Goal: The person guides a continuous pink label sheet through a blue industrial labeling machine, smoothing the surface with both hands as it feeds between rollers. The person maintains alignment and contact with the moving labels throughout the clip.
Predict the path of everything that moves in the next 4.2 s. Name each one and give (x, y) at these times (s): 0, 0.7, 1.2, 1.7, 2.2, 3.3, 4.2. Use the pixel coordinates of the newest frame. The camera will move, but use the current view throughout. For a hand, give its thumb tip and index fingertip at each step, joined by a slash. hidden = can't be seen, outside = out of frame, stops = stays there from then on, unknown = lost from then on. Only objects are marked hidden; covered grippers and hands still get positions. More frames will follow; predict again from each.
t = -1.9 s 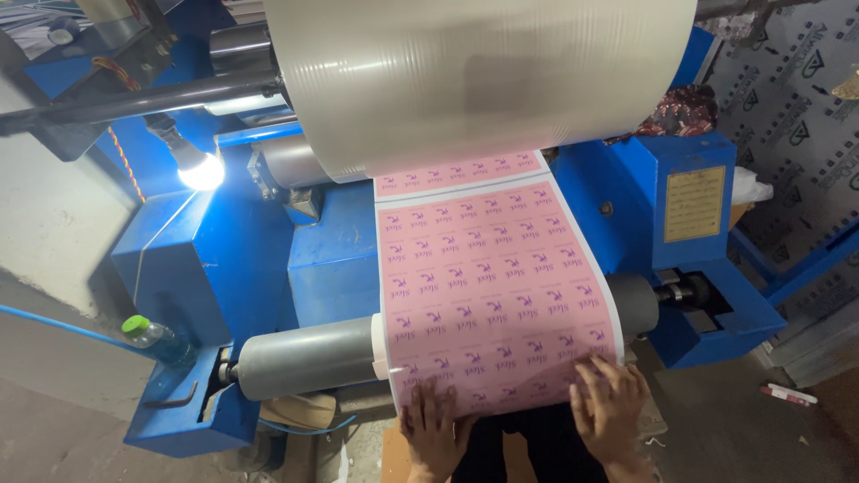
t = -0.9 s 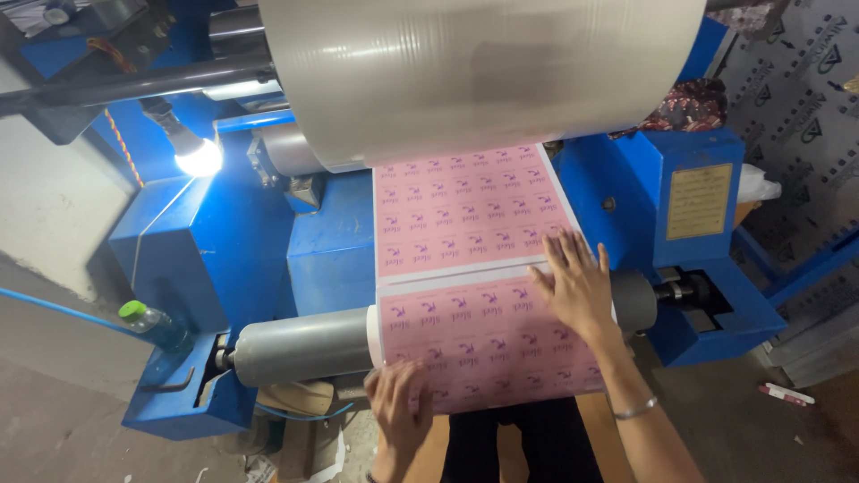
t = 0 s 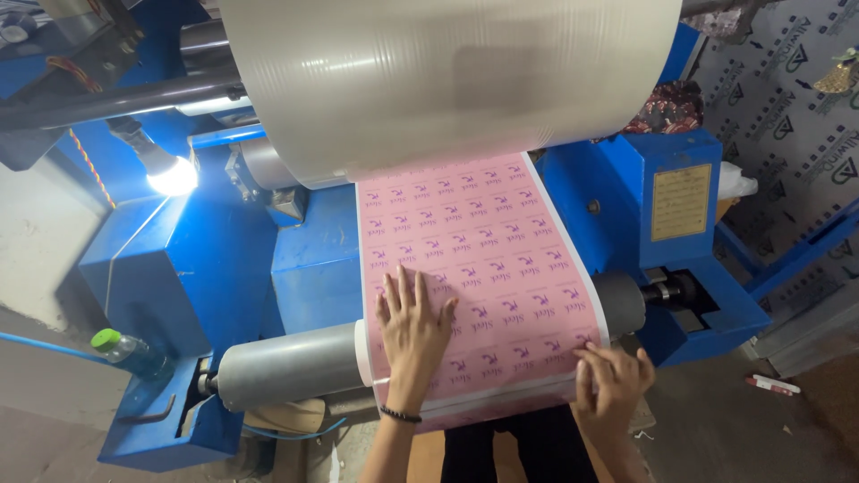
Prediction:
left hand: (453, 297)/(414, 272) (472, 394)/(438, 366) (463, 413)/(427, 393) (458, 256)/(424, 227) (474, 315)/(439, 285) (470, 400)/(439, 380) (449, 292)/(409, 275)
right hand: (582, 361)/(578, 351) (480, 265)/(500, 225) (514, 334)/(527, 298) (525, 398)/(540, 366) (549, 380)/(557, 362) (508, 314)/(519, 284) (527, 426)/(529, 399)

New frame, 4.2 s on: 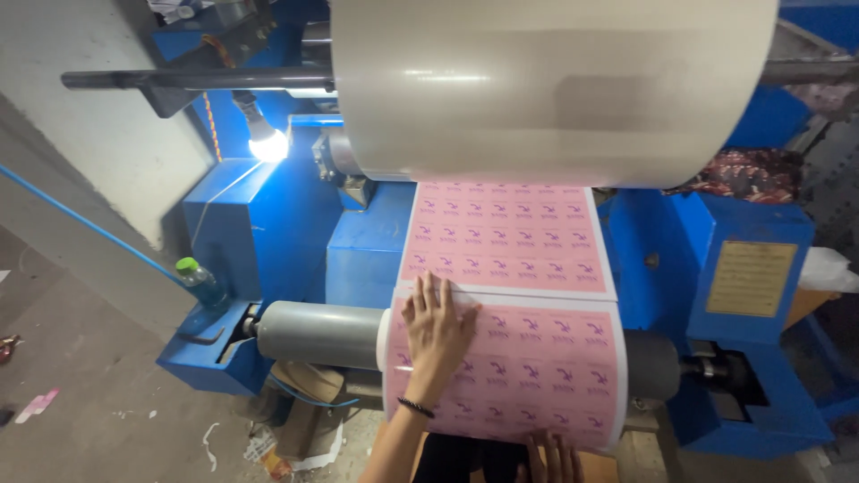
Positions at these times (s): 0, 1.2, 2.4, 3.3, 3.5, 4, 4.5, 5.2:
left hand: (474, 304)/(442, 280) (475, 451)/(444, 421) (478, 308)/(450, 281) (478, 419)/(448, 383) (476, 347)/(449, 314) (468, 278)/(436, 253) (468, 341)/(438, 308) (474, 399)/(440, 362)
right hand: (523, 460)/(532, 433) (519, 301)/(542, 275) (558, 417)/(570, 392) (531, 322)/(550, 294) (531, 346)/(549, 315) (545, 417)/(561, 389) (544, 286)/(574, 248) (530, 306)/(552, 274)

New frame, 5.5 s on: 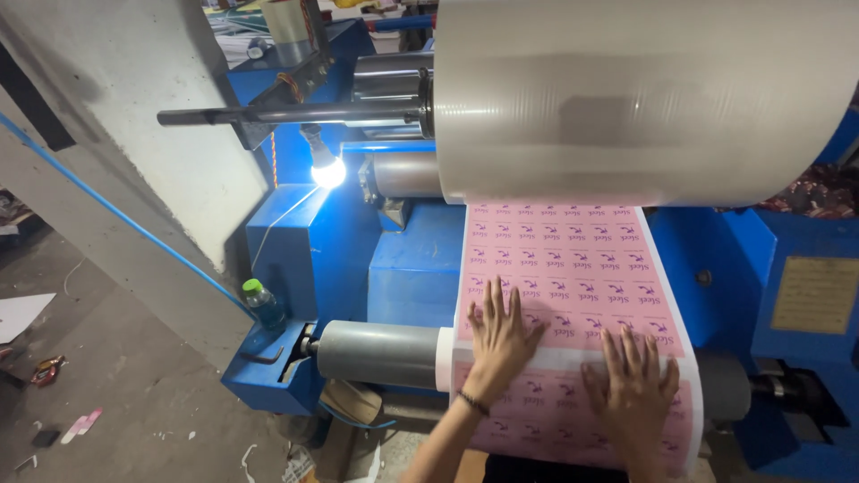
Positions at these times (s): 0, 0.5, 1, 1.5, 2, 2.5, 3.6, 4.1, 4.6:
pink label sheet: (570, 333) (572, 341) (569, 326) (589, 322) (571, 329) stops
left hand: (546, 323)/(511, 284) (549, 339)/(515, 307) (552, 392)/(516, 348) (553, 416)/(540, 391) (550, 363)/(517, 313) (540, 340)/(509, 310) (537, 429)/(520, 389) (557, 297)/(531, 265) (556, 331)/(530, 300)
right hand: (584, 367)/(609, 330) (604, 432)/(616, 394) (603, 290)/(629, 256) (583, 269)/(610, 243) (576, 354)/(597, 321) (592, 438)/(603, 402) (586, 305)/(616, 278) (600, 363)/(626, 331) (628, 425)/(642, 403)

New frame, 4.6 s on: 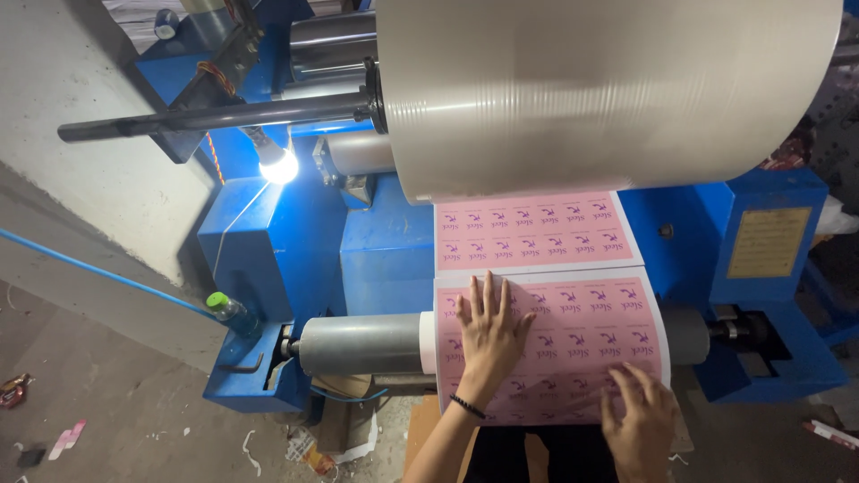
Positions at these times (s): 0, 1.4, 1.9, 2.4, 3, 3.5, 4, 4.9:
left hand: (530, 312)/(502, 280) (528, 294)/(498, 259) (531, 361)/(505, 315) (531, 434)/(511, 385) (526, 300)/(498, 265) (537, 327)/(507, 292) (542, 412)/(517, 363) (521, 283)/(488, 249)
right hand: (603, 392)/(615, 371) (579, 354)/(595, 322) (586, 357)/(602, 334) (543, 265)/(567, 236) (561, 337)/(579, 305) (575, 391)/(594, 362) (550, 254)/(576, 221) (571, 365)/(587, 332)

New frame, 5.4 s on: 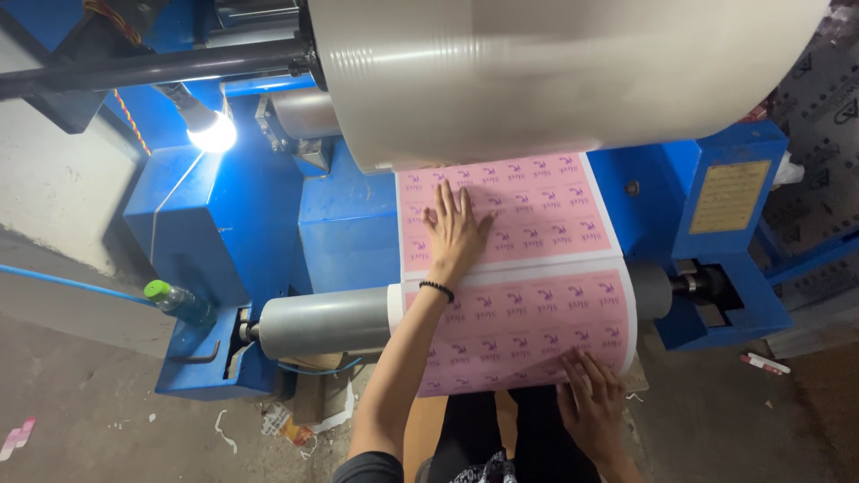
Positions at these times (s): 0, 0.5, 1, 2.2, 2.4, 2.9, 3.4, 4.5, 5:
left hand: (495, 213)/(460, 184) (516, 282)/(474, 242) (524, 373)/(488, 316) (485, 289)/(447, 250) (490, 319)/(454, 276) (487, 385)/(457, 342) (468, 261)/(447, 232) (501, 367)/(465, 317) (488, 419)/(463, 386)
right hand: (561, 385)/(567, 361) (591, 219)/(620, 186) (535, 222)/(549, 187) (578, 320)/(584, 302) (564, 270)/(585, 237) (528, 242)/(547, 210) (550, 310)/(570, 274) (645, 207)/(596, 181) (532, 219)/(530, 197)

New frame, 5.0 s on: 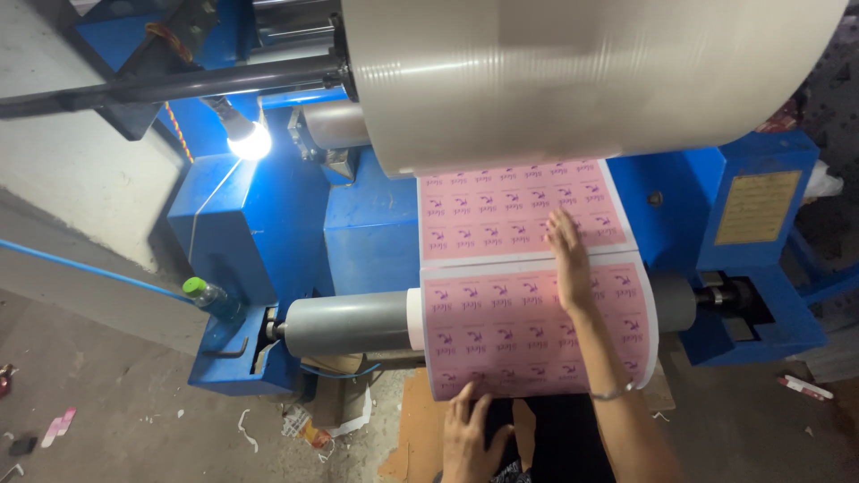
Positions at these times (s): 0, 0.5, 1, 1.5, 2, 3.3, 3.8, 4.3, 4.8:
left hand: (509, 427)/(485, 393) (438, 255)/(455, 249) (505, 267)/(448, 240) (516, 340)/(454, 304) (490, 389)/(455, 363) (522, 291)/(479, 258) (524, 365)/(489, 326) (518, 277)/(482, 241) (500, 268)/(451, 237)
right hand: (559, 229)/(558, 209) (511, 340)/(517, 307) (574, 359)/(577, 332) (549, 184)/(579, 145) (509, 260)/(522, 224) (626, 246)/(668, 211) (554, 259)/(572, 222) (569, 316)/(590, 278) (611, 344)/(645, 308)

